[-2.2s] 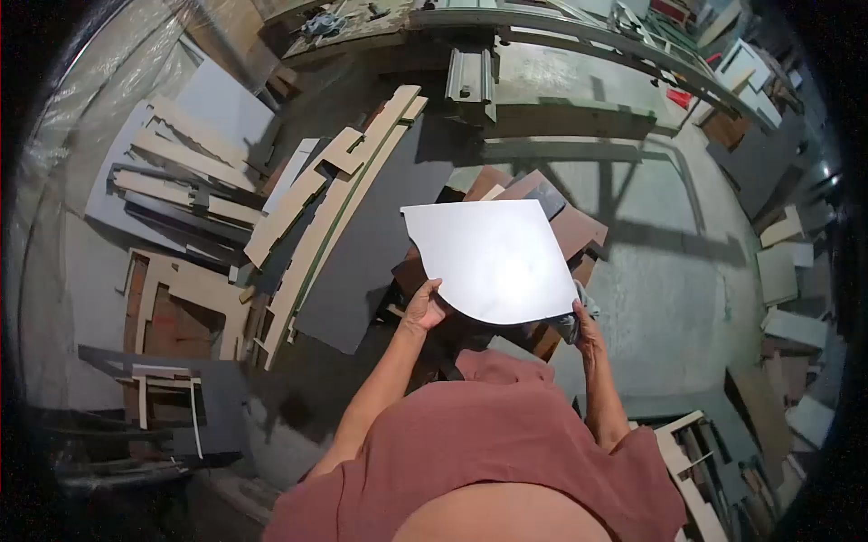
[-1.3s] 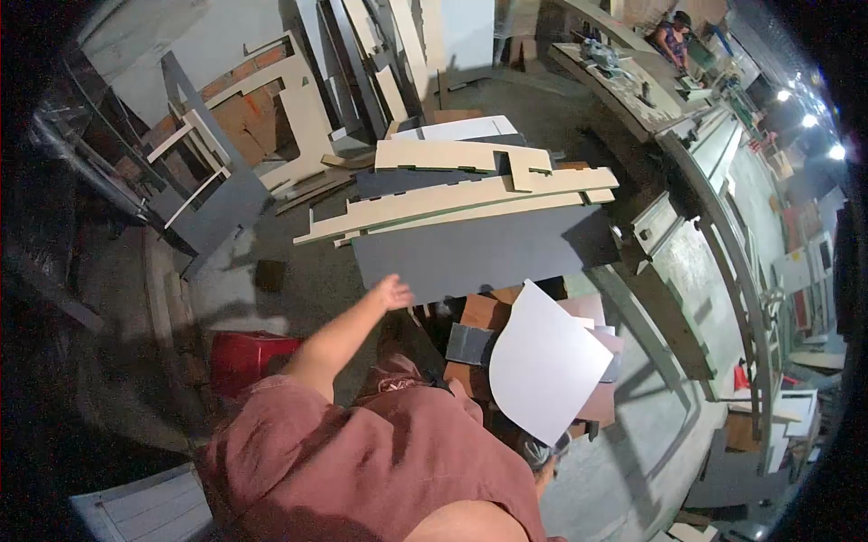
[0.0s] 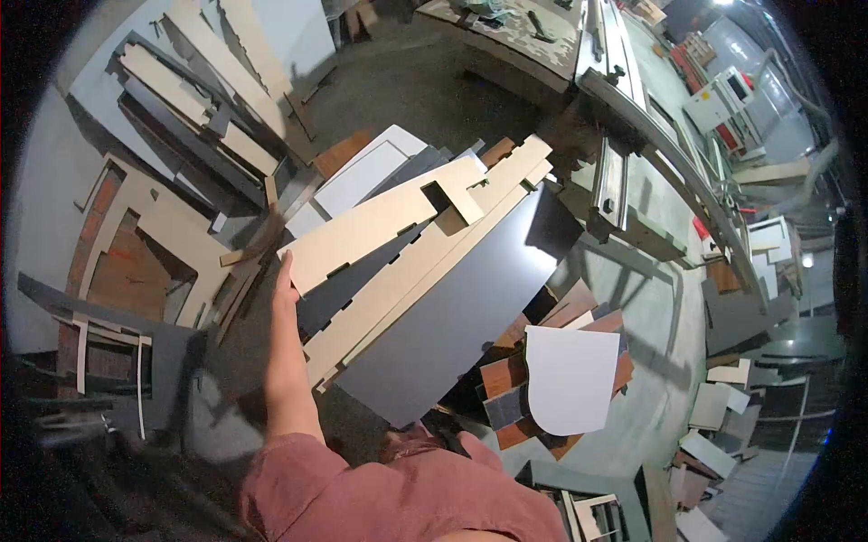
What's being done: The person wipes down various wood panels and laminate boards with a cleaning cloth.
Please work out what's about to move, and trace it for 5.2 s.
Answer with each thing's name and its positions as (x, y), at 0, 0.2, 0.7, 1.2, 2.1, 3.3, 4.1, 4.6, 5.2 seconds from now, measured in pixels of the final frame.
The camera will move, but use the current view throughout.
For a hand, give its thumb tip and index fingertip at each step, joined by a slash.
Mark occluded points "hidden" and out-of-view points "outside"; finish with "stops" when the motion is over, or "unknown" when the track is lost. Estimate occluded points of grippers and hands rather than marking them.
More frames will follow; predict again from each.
light blue cleaning cloth: hidden hidden hidden (483, 432) (528, 373) (496, 322) (534, 328) (467, 386) (594, 473)
beige panel with slot cutout: (380, 222) (388, 221) (450, 237) (513, 387) (496, 414) (371, 408) outside (377, 499) outside
left hand: (289, 252)/(298, 254) (302, 254)/(309, 248) (415, 272)/(398, 243) (425, 435)/(408, 402) (476, 471)/(461, 453) outside outside unknown

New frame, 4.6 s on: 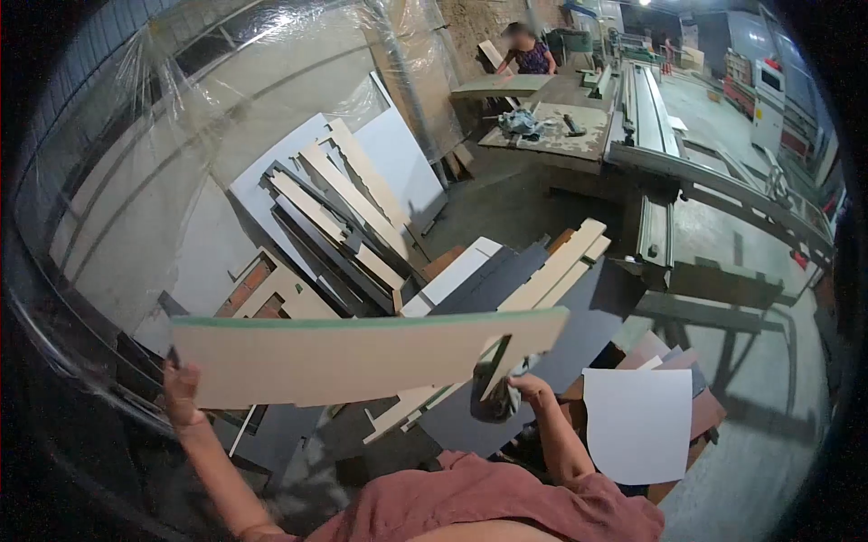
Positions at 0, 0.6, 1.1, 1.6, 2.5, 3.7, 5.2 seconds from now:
light blue cleaning cloth: (496, 386) (463, 301) (522, 290) (432, 376) (375, 332) outside hidden
beige panel with slot cutout: (366, 359) (363, 336) (386, 326) (350, 300) (385, 272) (638, 347) (637, 413)
left hand: (187, 363)/(186, 340) (212, 340)/(254, 297) (341, 300)/(355, 292) (341, 310)/(347, 299) (385, 332)/(389, 316) (633, 345)/(625, 344) (416, 416)/(408, 418)
right hand: (506, 379)/(496, 372) (467, 349)/(467, 327) (534, 312)/(532, 300) (452, 383)/(431, 365) (376, 346)/(365, 309) outside (631, 447)/(635, 448)

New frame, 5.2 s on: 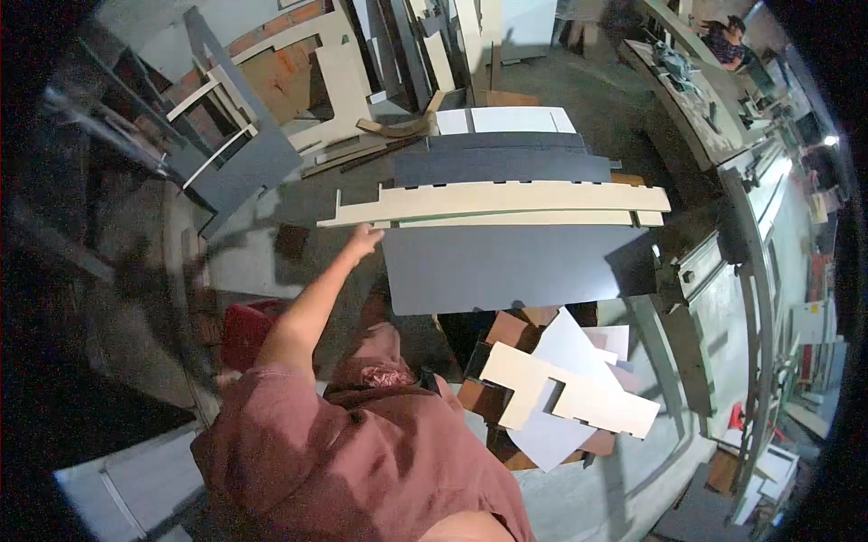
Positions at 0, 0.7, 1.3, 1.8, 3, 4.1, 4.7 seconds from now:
light blue cleaning cloth: hidden hidden hidden (392, 381) (448, 156) (384, 109) (469, 208)
dark gray laminate plank: (502, 168) (498, 162) (497, 141) (475, 100) (407, 151) (444, 153) (421, 154)
left hand: (385, 234)/(376, 229) (407, 163)/(400, 171) (412, 121)/(420, 130) (388, 44)/(399, 51) (330, 60)/(341, 66) (325, 61)/(341, 44) (331, 28)/(329, 14)
right hand: (546, 423)/(546, 424) (449, 401)/(456, 410) (395, 392)/(404, 399) (375, 383)/(385, 387) (429, 164)/(462, 154) (407, 116)/(412, 79) (459, 205)/(465, 195)

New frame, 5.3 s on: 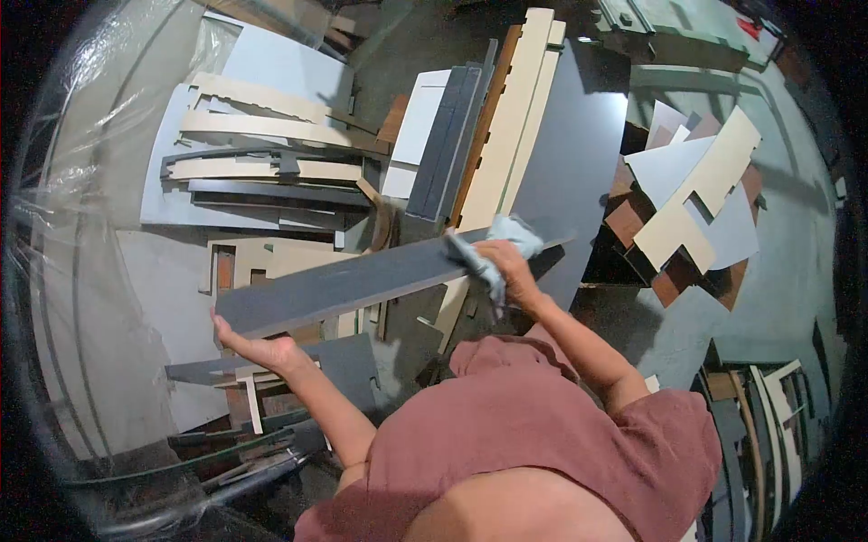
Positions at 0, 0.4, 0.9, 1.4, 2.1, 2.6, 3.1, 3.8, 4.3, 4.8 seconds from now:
light blue cleaning cloth: (496, 253) (558, 253) (280, 327) (514, 214) (562, 275) (464, 329) (615, 236) (728, 236) (729, 243) (717, 226)
dark gray laminate plank: (391, 274) (384, 273) (408, 278) (387, 290) (401, 289) (401, 297) (535, 204) (695, 219) (691, 220) (677, 230)
left hand: (217, 322)/(222, 303) (215, 337)/(205, 299) (227, 383)/(208, 321) (241, 354)/(209, 308) (241, 362)/(211, 317) (254, 389)/(221, 348) (330, 336)/(317, 296) (604, 272)/(594, 278) (603, 262)/(592, 266) (492, 303)/(481, 316)
right hand: (493, 266)/(482, 251) (566, 240)/(557, 234) (273, 357)/(240, 307) (525, 222)/(526, 221) (556, 280)/(558, 277) (465, 295)/(447, 300) (601, 209)/(582, 218) (721, 214)/(717, 223) (728, 217)/(729, 218) (725, 202)/(717, 203)

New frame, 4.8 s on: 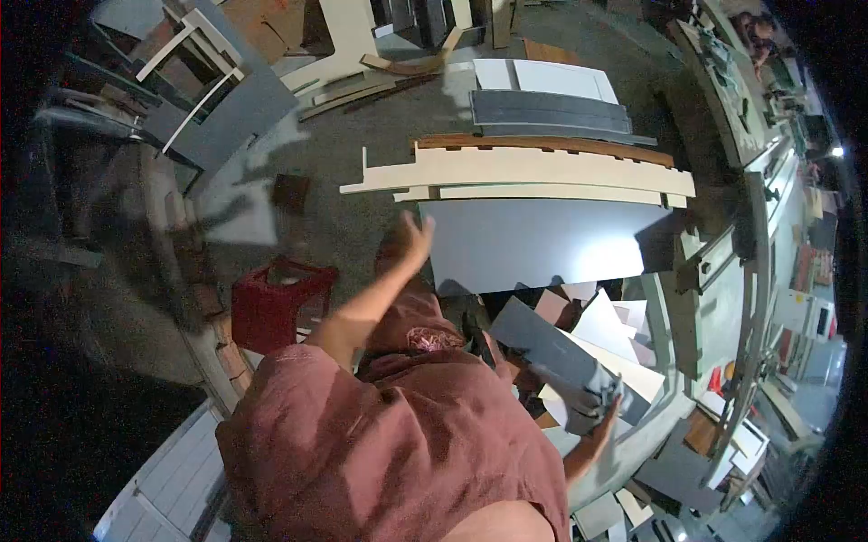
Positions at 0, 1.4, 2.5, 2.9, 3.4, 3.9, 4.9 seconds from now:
light blue cleaning cloth: (597, 398) (500, 191) (389, 89) outside outside (556, 134) (588, 217)
long beige notched plank: (522, 168) (503, 170) (417, 95) (385, 42) (397, 62) (424, 86) (473, 54)
left hand: (429, 221)/(406, 215) (299, 191)/(296, 183) (203, 10)/(212, 12) outside outside outside unknown
right hand: (620, 400)/(610, 390) (524, 177)/(503, 179) (385, 75)/(381, 92) outside (306, 23)/outside (540, 147)/(557, 138) (590, 214)/(583, 216)

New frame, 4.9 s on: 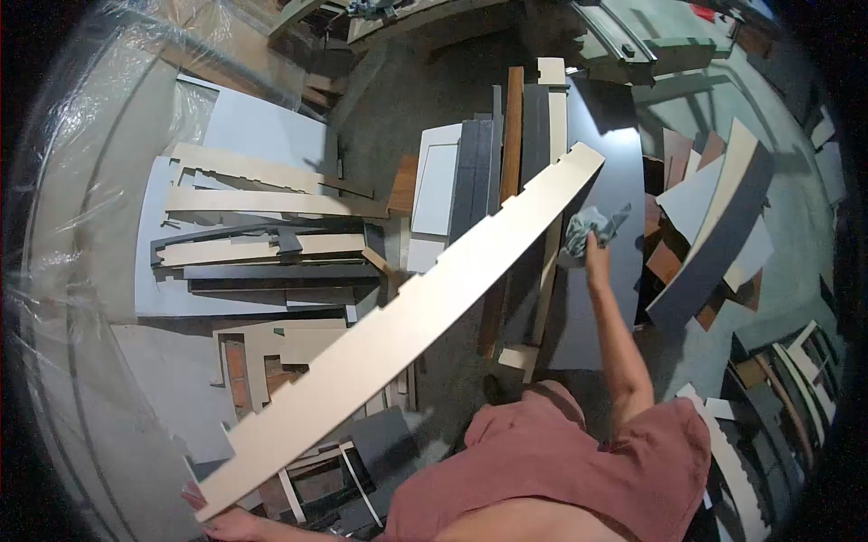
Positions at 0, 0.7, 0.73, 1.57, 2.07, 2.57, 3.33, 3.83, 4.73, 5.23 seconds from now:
light blue cleaning cloth: (591, 229) (321, 491) (324, 492) (244, 540) (361, 352) (515, 163) (549, 234) (461, 371) (690, 326) (733, 293)
long beige notched plank: (414, 318) (276, 520) (274, 526) (282, 515) (300, 449) (398, 332) (450, 318) (444, 337) (634, 327) (686, 313)
left hand: (198, 524)/(186, 498) outside/(150, 530) outside/(156, 536) outside/(191, 540) (182, 527)/(188, 515) (190, 512)/(192, 493) (297, 489)/(311, 472) (327, 480)/(348, 472) (454, 413)/(470, 410) (531, 413)/(544, 410)
right hand: (590, 231)/(589, 230) (321, 489)/(301, 491) (323, 489)/(301, 491) (253, 541)/outside (366, 353)/(351, 332) (517, 168)/(512, 161) (551, 234)/(548, 239) (445, 355)/(440, 360) (682, 302)/(671, 298) (725, 281)/(715, 285)

